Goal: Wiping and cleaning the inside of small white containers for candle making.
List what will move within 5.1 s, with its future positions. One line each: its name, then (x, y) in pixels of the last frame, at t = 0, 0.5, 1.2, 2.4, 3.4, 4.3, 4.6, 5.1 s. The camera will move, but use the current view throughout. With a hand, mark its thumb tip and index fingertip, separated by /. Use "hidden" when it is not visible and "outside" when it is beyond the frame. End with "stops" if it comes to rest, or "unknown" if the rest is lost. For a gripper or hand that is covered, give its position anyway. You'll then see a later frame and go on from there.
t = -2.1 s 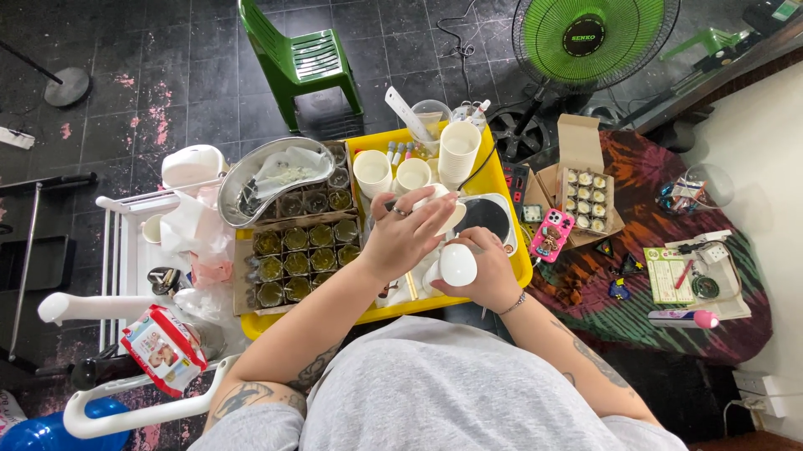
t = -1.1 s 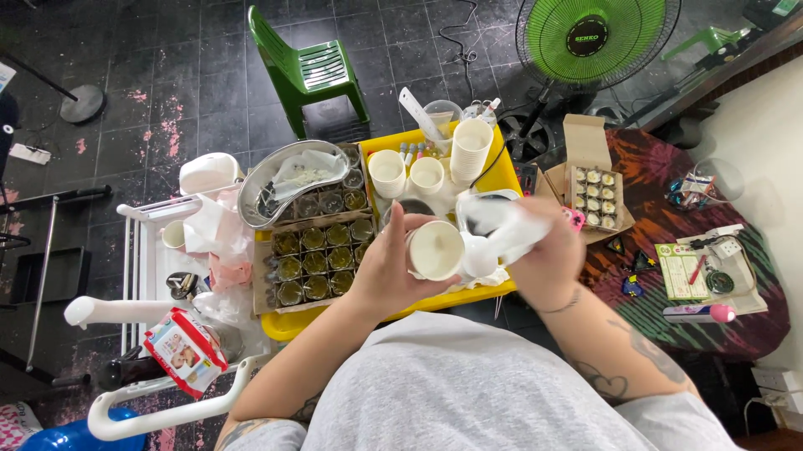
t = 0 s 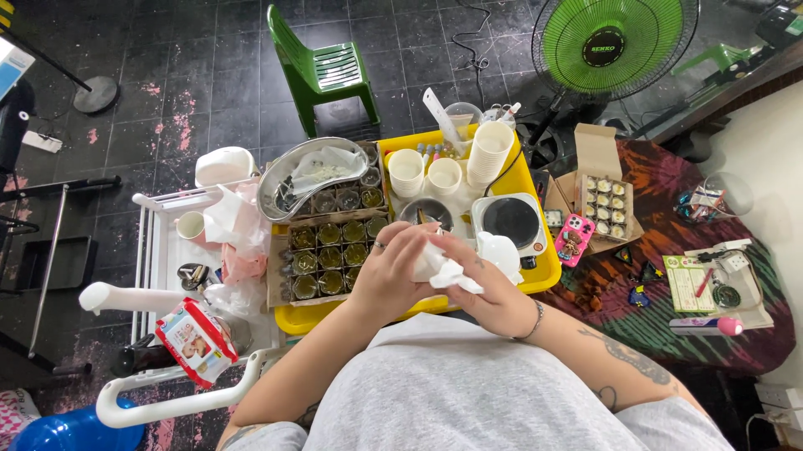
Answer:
white paper cup: (424, 259) (438, 266) (431, 268) (424, 264) (402, 250) (402, 251) (413, 259) (419, 258)
white tissue: (449, 272) (464, 274) (453, 270) (441, 263) (417, 255) (458, 253) (431, 274) (442, 272)
left hand: (446, 289)/(432, 228) (461, 308)/(423, 210) (451, 281)/(432, 224) (416, 243)/(432, 242) (408, 239)/(413, 223) (362, 230)/(400, 218) (386, 239)/(420, 230) (426, 256)/(430, 231)
right hand: (450, 292)/(434, 240) (461, 277)/(451, 255) (447, 280)/(456, 281) (444, 313)/(437, 254) (425, 336)/(416, 252) (459, 271)/(466, 267) (453, 283)/(444, 279) (442, 280)/(434, 279)

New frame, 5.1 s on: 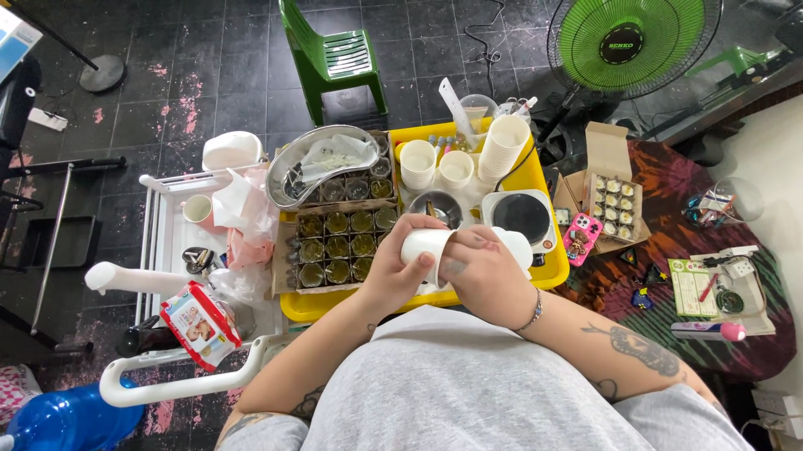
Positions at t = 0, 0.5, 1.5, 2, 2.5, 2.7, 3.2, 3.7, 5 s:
white paper cup: (425, 254) (420, 250) (429, 248) (433, 260) (435, 264) (438, 255) (441, 238) (447, 236) (454, 254)
white tissue: (450, 270) (460, 268) (442, 259) (437, 254) (451, 241) (457, 236) (469, 225) (467, 213) (459, 218)
left hand: (433, 253)/(436, 228) (410, 253)/(436, 225) (398, 234)/(433, 223) (404, 221)/(441, 232) (430, 241)/(451, 244) (413, 234)/(441, 231) (439, 245)/(433, 221) (444, 258)/(449, 252) (448, 275)/(471, 267)
right hand: (448, 278)/(439, 276) (432, 266)/(442, 272) (450, 268)/(464, 269) (457, 267)/(466, 271) (457, 282)/(453, 286) (460, 255)/(458, 256) (487, 231)/(501, 229) (475, 229)/(478, 213) (477, 227)/(466, 224)

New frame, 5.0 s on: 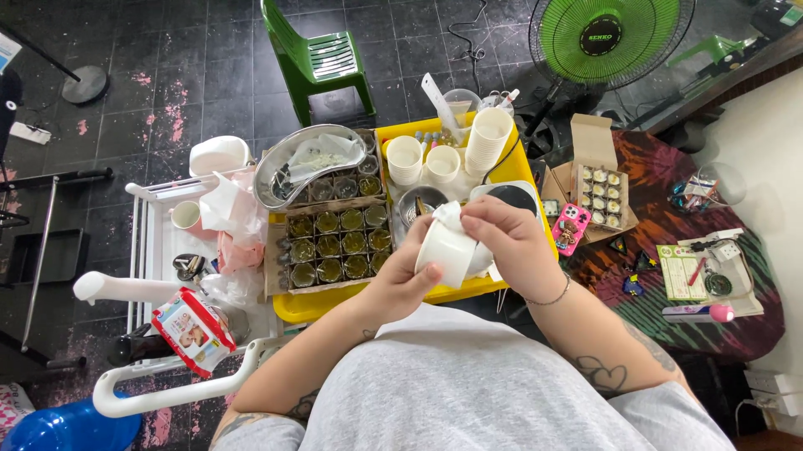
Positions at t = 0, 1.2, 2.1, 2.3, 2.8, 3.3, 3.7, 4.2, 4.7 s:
white paper cup: (445, 253) (408, 150) (401, 149) stops
white paper cup: (442, 162) (442, 162) (442, 162) (442, 162) (442, 162) (444, 159) (444, 161) (448, 158) (476, 132)
white tissue: (450, 217) (615, 237) (554, 253) (552, 251) (545, 251) (545, 252) (542, 251) (543, 251) (554, 260)
left hand: (441, 274)/(464, 265) (419, 166)/(414, 143) (435, 162)/(442, 144) (431, 172)/(441, 144) (430, 185)/(443, 148) (442, 183)/(445, 148) (438, 186)/(446, 152) (439, 183)/(450, 149) (481, 158)/(470, 121)
right hand: (468, 225)/(457, 222) (649, 233)/(626, 228) (578, 250)/(565, 246) (576, 250)/(563, 244) (568, 248)/(553, 244) (569, 248)/(555, 244) (567, 247)/(555, 245) (566, 246)/(553, 243) (557, 225)/(549, 236)

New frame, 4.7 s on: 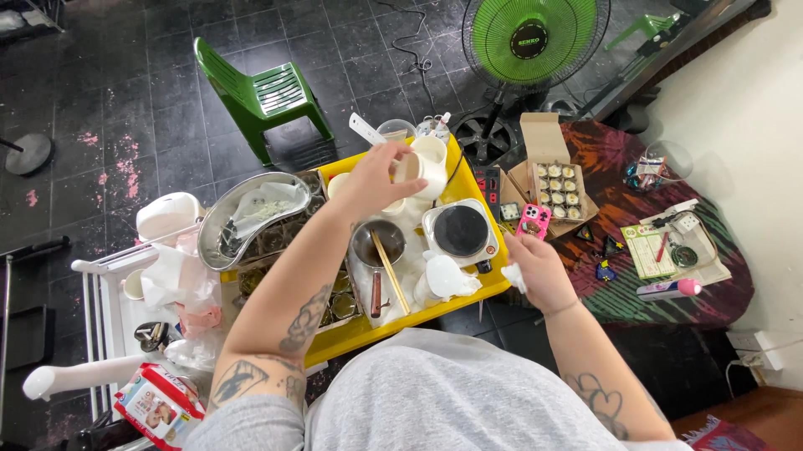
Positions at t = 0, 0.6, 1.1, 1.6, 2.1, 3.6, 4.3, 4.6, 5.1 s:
white paper cup: (408, 170) (435, 206) (434, 254) (398, 230) (400, 236) (411, 317) (397, 314) (403, 305) (380, 245)
white paper cup: (427, 179) (452, 213) (449, 203) hidden hidden hidden hidden hidden hidden
white tissue: (514, 274) hidden hidden (522, 232) (517, 249) hidden hidden hidden (470, 280)
left hand: (423, 189)/(407, 152) (441, 212)/(435, 180) (427, 241)/(453, 220) (408, 214)/(396, 221) (417, 230)/(397, 220) (433, 349)/(420, 262) (424, 317)/(404, 291) (425, 312)/(411, 294) (396, 262)/(389, 231)
right hand: (511, 239)/(506, 250) (439, 239)/(447, 184) (447, 231)/(450, 178) (490, 240)/(510, 191) (487, 256)/(501, 216) (430, 310)/(418, 308) (396, 309)/(401, 302) (419, 296)/(415, 293) (498, 283)/(491, 273)

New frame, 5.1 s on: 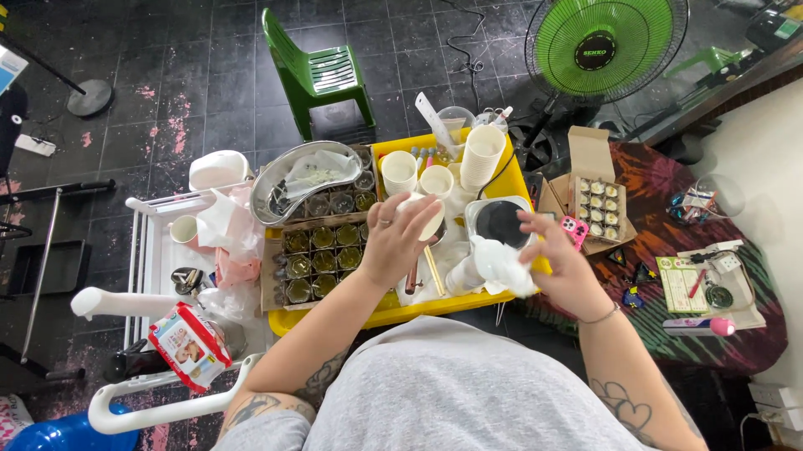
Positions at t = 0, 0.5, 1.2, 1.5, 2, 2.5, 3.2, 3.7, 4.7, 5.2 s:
white paper cup: (423, 217) (464, 202) (473, 204) (463, 195) (457, 237) (436, 262) (433, 260) (427, 270) (413, 261) (398, 244)
white tissue: (504, 267) (461, 304) (466, 300) (472, 301) (513, 264) (438, 266) (428, 268) hidden hidden (406, 248)
white spray bottle: (472, 269) (480, 262) (485, 260) (489, 257) (484, 262) stops
left hand: (433, 238)/(435, 205) (466, 233)/(490, 211) (471, 233)/(501, 223) (463, 220)/(482, 196) (463, 264)/(453, 204) (452, 278)/(450, 231) (450, 274)/(428, 238) (450, 283)/(427, 247) (387, 240)/(412, 228) (377, 248)/(388, 218)
right hand: (532, 274)/(527, 262) (466, 303)/(463, 296) (466, 292)/(468, 243) (475, 295)/(470, 284) (524, 271)/(532, 254) (452, 242)/(444, 233) (431, 263)/(431, 248) (421, 275)/(420, 258) (420, 256)/(417, 250) (413, 266)/(411, 257)

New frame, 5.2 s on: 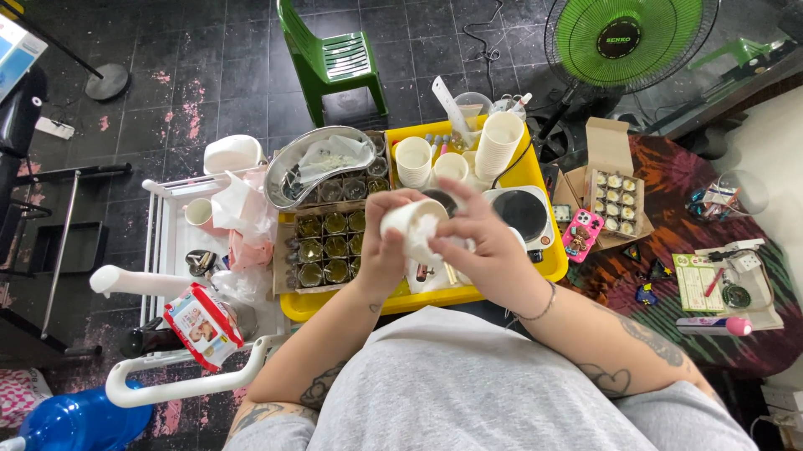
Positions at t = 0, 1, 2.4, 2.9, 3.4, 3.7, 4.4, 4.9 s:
white paper cup: (415, 229) (425, 242) (406, 213) (420, 221) (417, 214) (421, 251) (423, 232) (428, 261)
white tissue: (424, 234) hidden (439, 215) (436, 230) (433, 246) (431, 254) (432, 247) hidden
left hand: (395, 233)/(406, 204) (448, 280)/(417, 234) (383, 213)/(393, 196) (441, 244)/(413, 219) (418, 225)/(405, 197) (412, 205)/(434, 217) (403, 211)/(416, 208) (402, 245)/(410, 212)
right hand: (431, 252)/(429, 243) (436, 246)/(419, 232) (441, 225)/(429, 218) (447, 223)/(430, 223) (442, 239)/(437, 233) (441, 273)/(426, 247) (425, 277)/(435, 244) (450, 262)/(428, 259)

